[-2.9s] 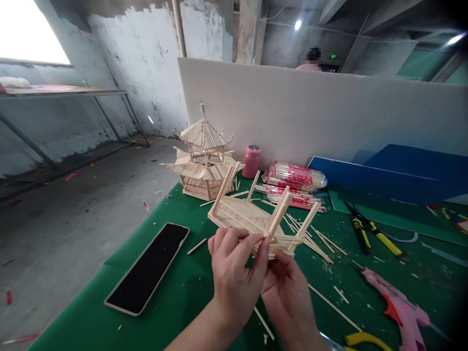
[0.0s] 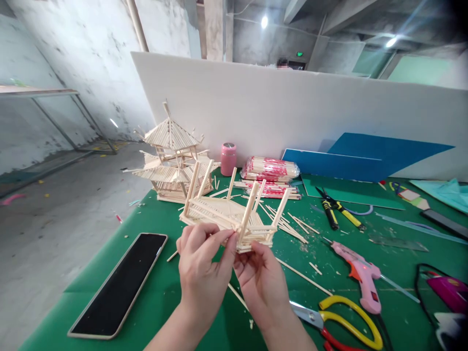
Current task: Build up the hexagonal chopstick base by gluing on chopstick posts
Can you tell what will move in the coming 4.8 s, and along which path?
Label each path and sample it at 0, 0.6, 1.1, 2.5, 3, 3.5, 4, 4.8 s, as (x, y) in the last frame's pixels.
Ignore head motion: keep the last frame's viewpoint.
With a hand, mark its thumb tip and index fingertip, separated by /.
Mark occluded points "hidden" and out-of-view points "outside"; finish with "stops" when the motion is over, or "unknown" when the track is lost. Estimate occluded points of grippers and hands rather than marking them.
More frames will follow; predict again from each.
hexagonal chopstick base with posts: (227, 216) (240, 219) (250, 220) (256, 222) (260, 221) (259, 222) (259, 223) (254, 224)
left hand: (233, 235)/(233, 233) (221, 282)/(221, 298) (237, 298)/(229, 318) (280, 281)/(269, 274) (279, 274)/(268, 270) (277, 271)/(269, 271) (273, 300)/(265, 288) (238, 259)/(241, 258)

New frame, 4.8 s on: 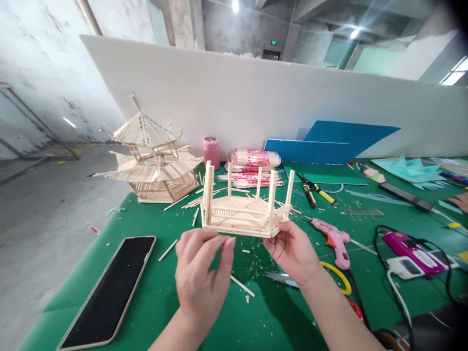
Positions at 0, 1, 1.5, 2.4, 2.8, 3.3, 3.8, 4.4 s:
hexagonal chopstick base with posts: (241, 213) (219, 224) (220, 225) (223, 228) (222, 223) stops
left hand: (228, 244)/(230, 242) (218, 260)/(210, 239) (219, 255)/(214, 246) (229, 262)/(227, 262) (226, 259)/(224, 255) (226, 261)/(222, 246) (206, 293)/(206, 290) (239, 314)/(242, 320)
right hand: (276, 225)/(274, 218) (254, 224)/(244, 218) (254, 221)/(246, 217) (270, 229)/(265, 230) (281, 253)/(279, 243) (259, 262)/(251, 256) (308, 245)/(302, 239) (305, 240)/(299, 239)

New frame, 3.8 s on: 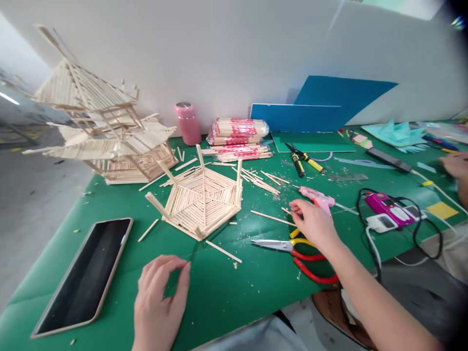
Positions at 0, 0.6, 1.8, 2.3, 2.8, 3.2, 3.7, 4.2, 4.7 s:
short chopstick piece: (286, 211) hidden hidden (236, 266) (225, 253) (227, 245) (229, 267) (229, 280) (207, 276)
left hand: (187, 268)/(186, 266) (221, 284)/(223, 290) unknown
right hand: (294, 212)/(288, 207) (291, 208)/(285, 208) (397, 225)/(380, 227) (241, 277)/(235, 280) (222, 261)/(219, 262) (233, 252)/(231, 247) (234, 276)/(229, 274) (238, 297)/(229, 298) (332, 228)/(335, 222)

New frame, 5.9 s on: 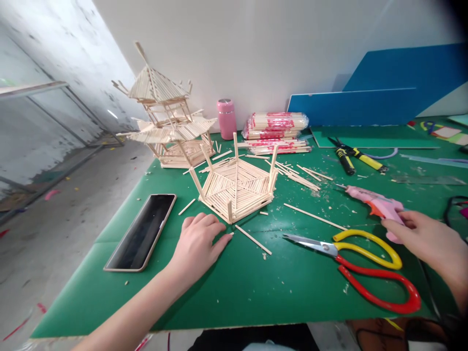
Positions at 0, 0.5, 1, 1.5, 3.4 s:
hexagonal chopstick base with posts: (237, 187) (237, 187) (236, 182) (235, 176) (224, 162)
left hand: (229, 233)/(225, 235) (230, 220)/(229, 222) (231, 210)/(230, 213) (229, 201)/(228, 203) (213, 168)/(214, 168)
right hand: (382, 219)/(391, 223) (382, 220)/(391, 223) (284, 235)/(279, 221) (254, 207)/(253, 193) (378, 212)/(387, 215)

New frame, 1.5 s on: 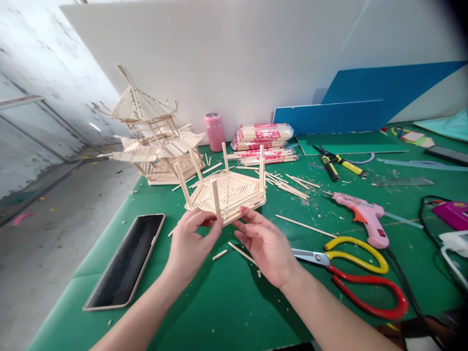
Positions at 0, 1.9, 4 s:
hexagonal chopstick base with posts: (226, 193) (213, 179) (212, 175)
left hand: (221, 221)/(220, 223) (202, 192)/(204, 190) (198, 184)/(204, 180)
right hand: (246, 227)/(244, 211) (364, 218)/(372, 220) unknown

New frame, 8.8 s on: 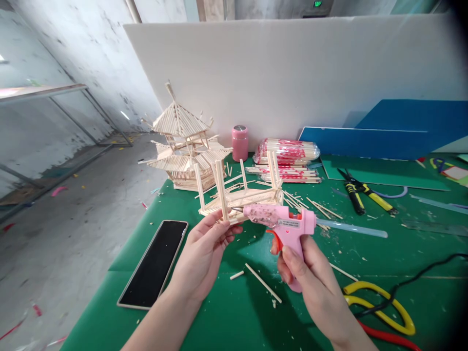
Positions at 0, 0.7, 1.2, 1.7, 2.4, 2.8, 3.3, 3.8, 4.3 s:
pink hot glue gun: (287, 223) (287, 224) (290, 226) (289, 226) (291, 227) (310, 229) (388, 250) (385, 258) (385, 258)
right hand: (288, 247)/(277, 251) (289, 251)/(280, 235) (290, 250)/(281, 235) (289, 250)/(278, 237) (292, 251)/(281, 238) (310, 254)/(297, 248) (382, 261)/(389, 270) (256, 282)/(246, 279) (234, 278)/(231, 282)

